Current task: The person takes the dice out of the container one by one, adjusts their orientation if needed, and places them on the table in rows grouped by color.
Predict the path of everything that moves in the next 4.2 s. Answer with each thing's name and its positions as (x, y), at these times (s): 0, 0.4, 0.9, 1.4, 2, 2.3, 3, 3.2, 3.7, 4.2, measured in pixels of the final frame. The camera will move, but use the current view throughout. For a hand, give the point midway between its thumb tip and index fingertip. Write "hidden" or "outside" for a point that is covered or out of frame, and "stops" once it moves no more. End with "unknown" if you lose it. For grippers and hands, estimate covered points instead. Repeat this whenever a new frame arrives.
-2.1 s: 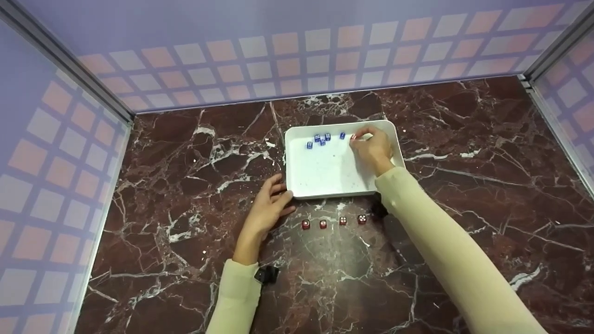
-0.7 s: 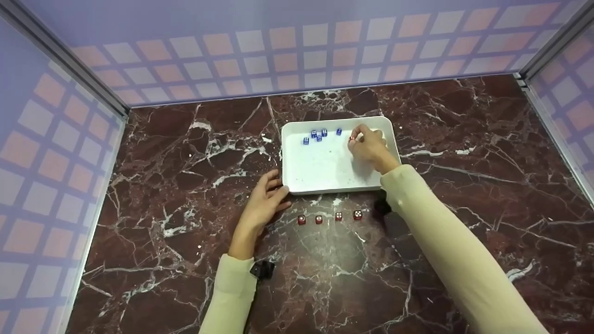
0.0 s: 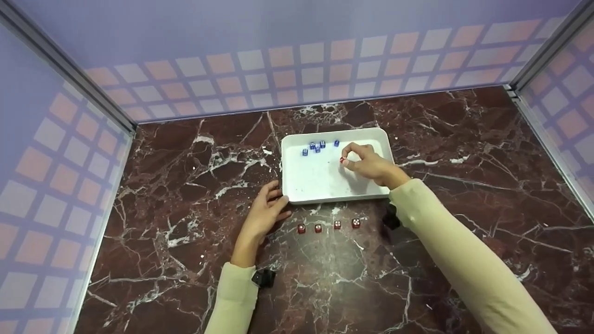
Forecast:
red die: (343, 160) (343, 170) (355, 175) (372, 188) (378, 199) (379, 209) (373, 221) stops
right hand: (340, 159) (340, 167) (351, 175) (368, 186) (374, 199) (376, 207) (369, 220) stops

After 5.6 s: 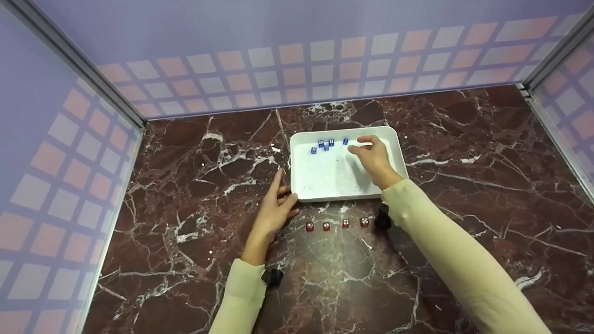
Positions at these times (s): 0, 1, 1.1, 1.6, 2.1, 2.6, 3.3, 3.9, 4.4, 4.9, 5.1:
blue die: (345, 141) (345, 141) (345, 141) (345, 142) (342, 146) (339, 150) (326, 211) (313, 240) (313, 243) stops
right hand: (350, 141) (344, 140) (344, 140) (343, 143) (344, 139) (338, 146) (324, 202) (309, 237) (308, 242) stops

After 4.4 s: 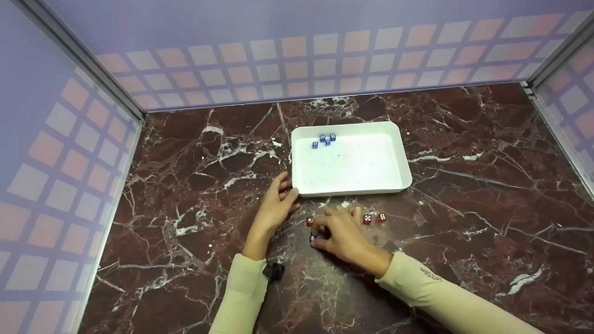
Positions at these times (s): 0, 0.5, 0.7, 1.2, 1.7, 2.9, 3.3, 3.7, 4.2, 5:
right hand: (309, 237) (306, 238) (306, 235) (312, 234) (322, 177) (329, 145) (327, 142) (326, 141) (325, 145) (324, 150)

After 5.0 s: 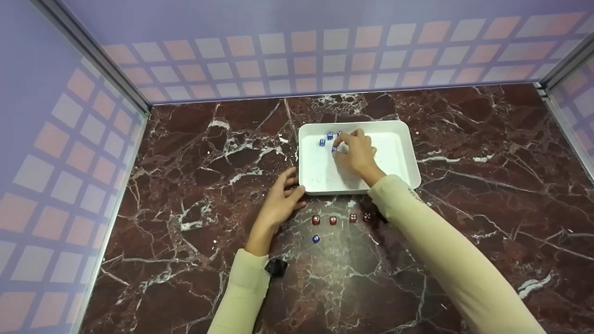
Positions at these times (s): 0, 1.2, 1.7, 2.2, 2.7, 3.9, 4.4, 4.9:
blue die: (334, 149) (340, 195) (336, 233) (333, 238) stops
right hand: (332, 148) (337, 195) (332, 231) (330, 237) (333, 237) (329, 205) (328, 165) (326, 148)

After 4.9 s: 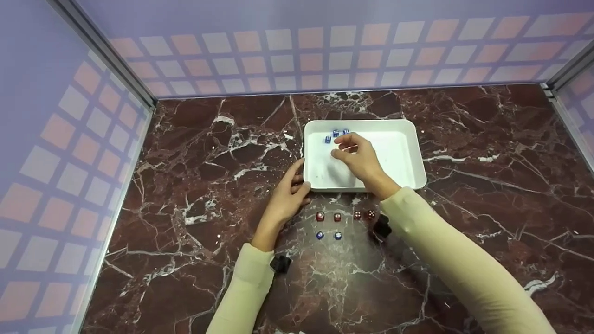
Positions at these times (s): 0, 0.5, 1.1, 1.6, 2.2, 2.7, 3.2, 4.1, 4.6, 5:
blue die: (328, 139) (328, 139) (328, 139) (328, 139) (327, 142) (328, 146) (339, 161) (357, 203) (357, 224) (357, 231)
right hand: (331, 144) (333, 135) (328, 136) (326, 139) (325, 140) (323, 145) (335, 159) (355, 204) (355, 224) (353, 229)

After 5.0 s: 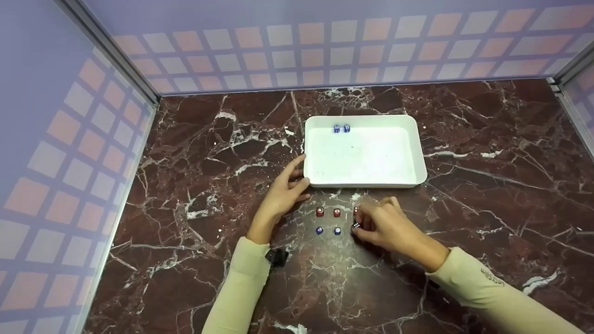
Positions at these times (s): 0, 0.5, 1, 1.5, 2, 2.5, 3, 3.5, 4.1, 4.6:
right hand: (352, 224) (353, 226) (354, 227) (357, 226) (352, 200) (357, 190) (362, 187) (364, 167) (354, 139) (350, 125)

